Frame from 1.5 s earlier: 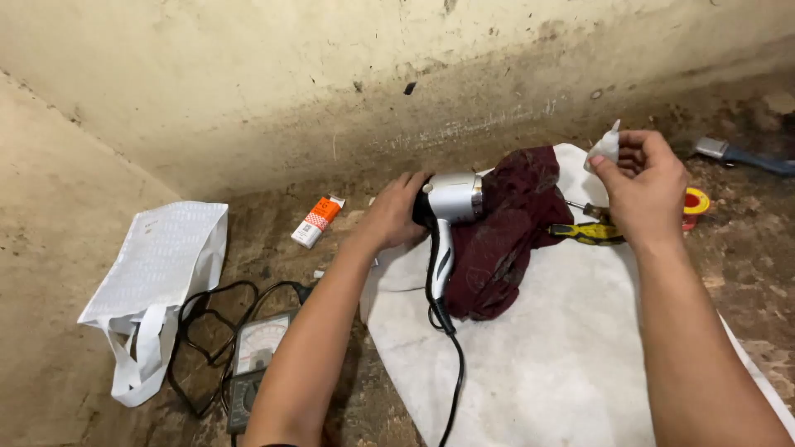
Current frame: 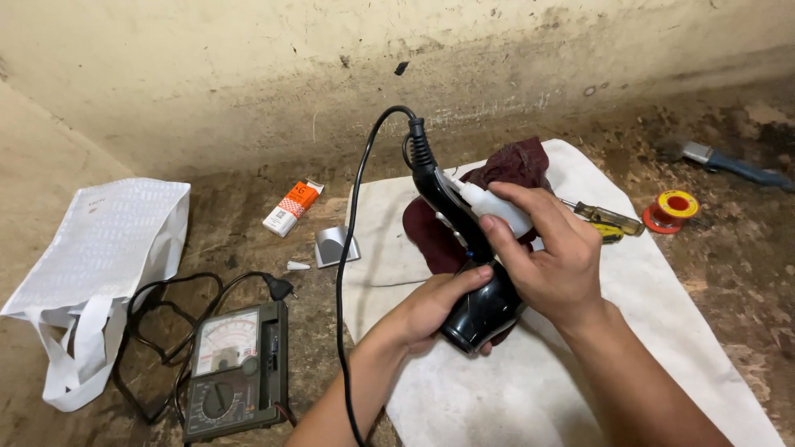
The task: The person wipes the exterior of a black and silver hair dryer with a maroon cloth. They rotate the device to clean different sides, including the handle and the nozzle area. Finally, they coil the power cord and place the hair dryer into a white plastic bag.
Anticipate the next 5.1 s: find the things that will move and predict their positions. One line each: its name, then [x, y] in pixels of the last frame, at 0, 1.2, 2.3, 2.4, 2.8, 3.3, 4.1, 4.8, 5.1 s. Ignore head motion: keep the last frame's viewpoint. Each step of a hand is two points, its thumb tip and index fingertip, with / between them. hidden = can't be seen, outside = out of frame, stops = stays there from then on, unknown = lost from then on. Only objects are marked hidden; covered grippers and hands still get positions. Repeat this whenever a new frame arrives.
black and silver hair dryer: [482, 283] [494, 285] stops
small white glue bottle: [497, 209] [503, 192] [506, 182] [507, 181] [507, 179] [503, 178] [492, 177] [499, 187] [501, 190]
right hand: [487, 211]/[493, 190] [494, 201]/[488, 184] [501, 191]/[495, 177] [502, 189]/[495, 177] [498, 189]/[495, 175] [501, 185]/[494, 171] [492, 182]/[482, 166] [497, 190]/[487, 177] [499, 195]/[489, 182]

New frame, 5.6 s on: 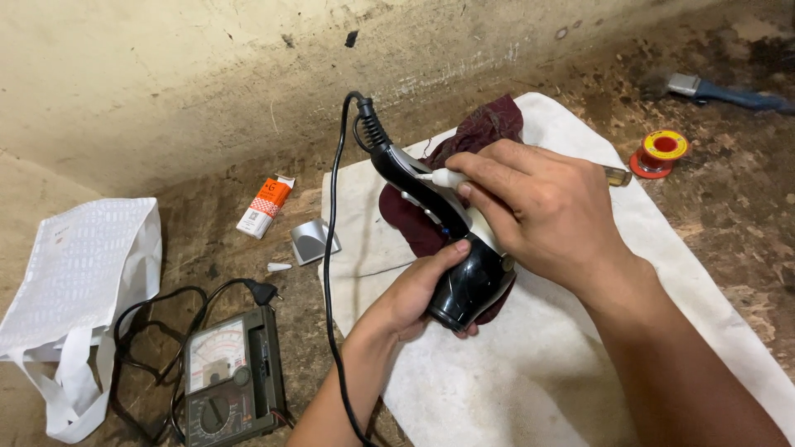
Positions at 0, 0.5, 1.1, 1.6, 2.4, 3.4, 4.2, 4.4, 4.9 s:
black and silver hair dryer: [472, 263] [475, 262] [481, 251] [491, 257] [335, 197] [277, 187] [259, 174] [282, 120] [257, 167]
small white glue bottle: [448, 179] [462, 189] [740, 84] [773, 143] [782, 155] stops
left hand: [467, 242]/[487, 280] [467, 242]/[486, 280] [467, 242]/[490, 277] [486, 251]/[486, 290] [376, 219]/[344, 223] [295, 215]/[204, 195] [277, 207]/[181, 189] [281, 211]/[275, 207] [332, 218]/[307, 181]
right hand: [463, 176]/[450, 163] [481, 185]/[465, 171] [736, 97]/[760, 69] [760, 162]/outside [347, 222]/[338, 167] [376, 245]/[388, 279] [363, 244]/[366, 262] [371, 234]/[380, 263] [361, 259]/[370, 252]

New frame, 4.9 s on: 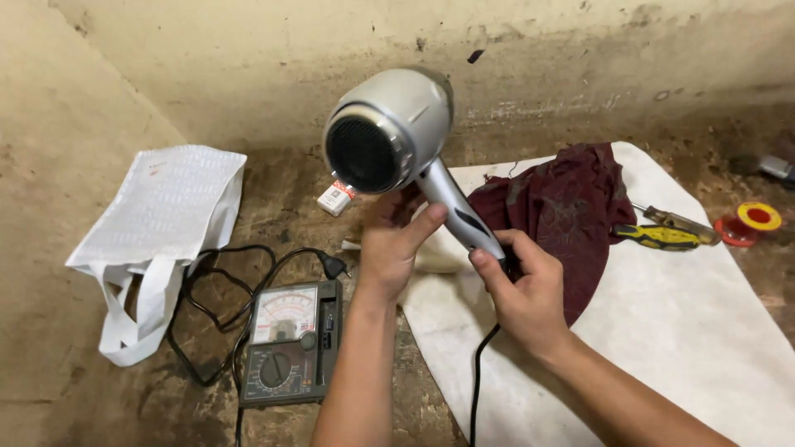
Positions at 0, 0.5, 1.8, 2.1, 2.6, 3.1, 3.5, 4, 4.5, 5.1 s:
black and silver hair dryer: [400, 147] [383, 155] [436, 132] [439, 130] [439, 116] [534, 151] [534, 145] [528, 143] [557, 150] [554, 155]
left hand: [455, 208]/[435, 170] [465, 244]/[462, 189] [456, 271]/[508, 200] [463, 264]/[510, 207] [474, 262]/[476, 210] [527, 262]/[525, 211] [527, 267]/[537, 236] [506, 265]/[520, 238] [542, 275]/[562, 235] [530, 283]/[548, 246]
right hand: [474, 251]/[480, 247] [492, 259]/[507, 242] [506, 262]/[464, 276] [513, 271]/[475, 294] [491, 254]/[477, 272] [522, 227]/[529, 205] [524, 230]/[548, 208] [530, 230]/[549, 208] [554, 216]/[564, 212] [562, 219]/[579, 224]

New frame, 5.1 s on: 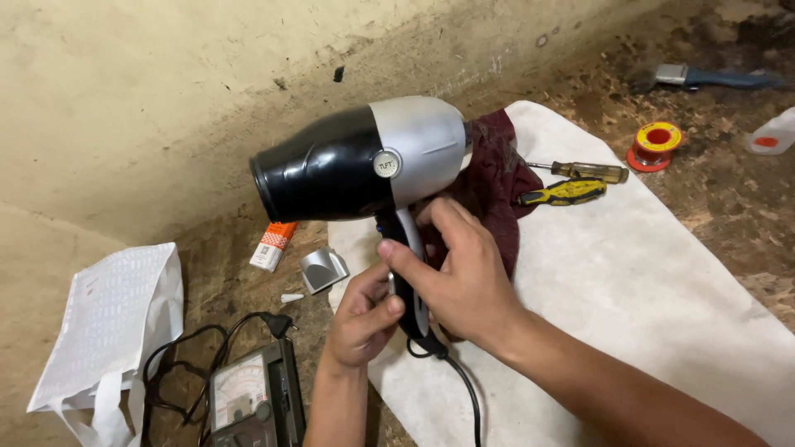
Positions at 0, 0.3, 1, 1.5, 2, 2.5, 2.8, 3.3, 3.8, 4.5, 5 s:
black and silver hair dryer: [376, 176] [361, 176] [395, 204] [403, 205] [383, 185] [358, 173] [380, 166] [428, 173] [423, 178] [411, 181] [411, 176]
left hand: [405, 305]/[421, 258] [371, 320]/[415, 280] [406, 345]/[447, 322] [423, 341]/[440, 302] [397, 320]/[422, 309] [391, 295]/[401, 272] [390, 274]/[354, 240] [391, 278]/[350, 253] [396, 274]/[348, 252] [382, 274]/[346, 255] [380, 268]/[352, 251]
right hand: [388, 245]/[416, 239] [402, 226]/[370, 249] [417, 255]/[378, 274] [417, 258]/[381, 279] [417, 230]/[369, 246] [396, 223]/[378, 251] [386, 236]/[391, 204] [421, 208]/[389, 196] [404, 219]/[382, 197] [406, 234]/[376, 222] [400, 227]/[373, 219]

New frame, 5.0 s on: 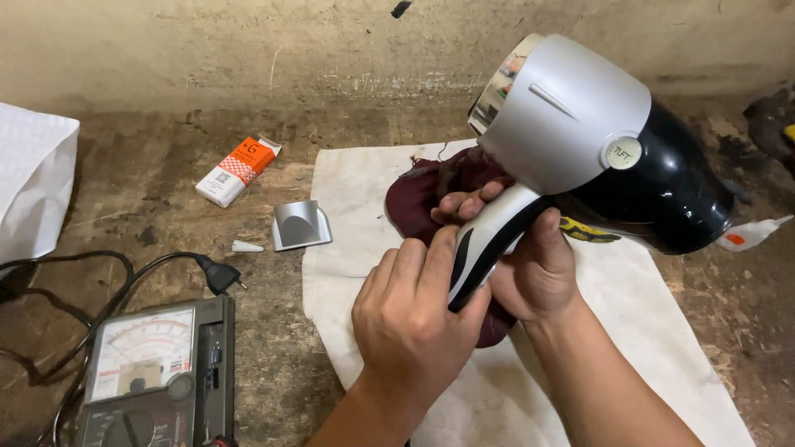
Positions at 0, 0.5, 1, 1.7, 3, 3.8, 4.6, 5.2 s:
black and silver hair dryer: [594, 161] [578, 153] [520, 132] [562, 169] [528, 138] [539, 150] [500, 179] [519, 187]
left hand: [476, 257]/[451, 225] [477, 258]/[455, 231] [483, 286]/[475, 283] [504, 319]/[527, 335] [439, 240]/[479, 310] [495, 271]/[452, 235] [402, 219]/[466, 289] [437, 235]/[480, 305]
right hand: [555, 218]/[488, 195] [548, 211]/[484, 199] [517, 207]/[471, 220] [595, 242]/[518, 234] [521, 216]/[446, 222] [488, 216]/[452, 198] [464, 239]/[466, 307] [460, 244]/[454, 275]

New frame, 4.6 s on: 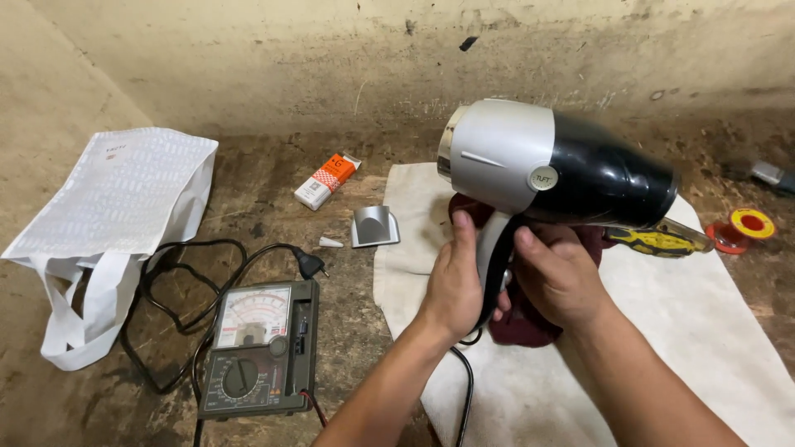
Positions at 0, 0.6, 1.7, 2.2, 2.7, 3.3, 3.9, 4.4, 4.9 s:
black and silver hair dryer: [539, 180] [557, 188] [493, 162] [508, 177] [514, 172] [453, 136] [438, 149] [432, 141] [416, 144]
maroon cloth: [522, 304] [522, 304] [522, 304] [522, 304] [522, 304] [528, 235] [521, 234] [519, 223] [522, 239]
left hand: [455, 213]/[510, 277] [483, 224]/[521, 290] [478, 214]/[519, 254] [488, 227]/[529, 263] [504, 223]/[525, 281] [469, 218]/[442, 185] [469, 211]/[438, 192] [403, 194]/[425, 188] [399, 193]/[412, 194]
right hand: [504, 227]/[505, 284] [505, 237]/[500, 265] [507, 223]/[515, 208] [515, 222]/[493, 242] [509, 222]/[482, 256] [547, 208]/[585, 166] [523, 208]/[523, 202] [498, 239]/[496, 224] [439, 310]/[431, 298]

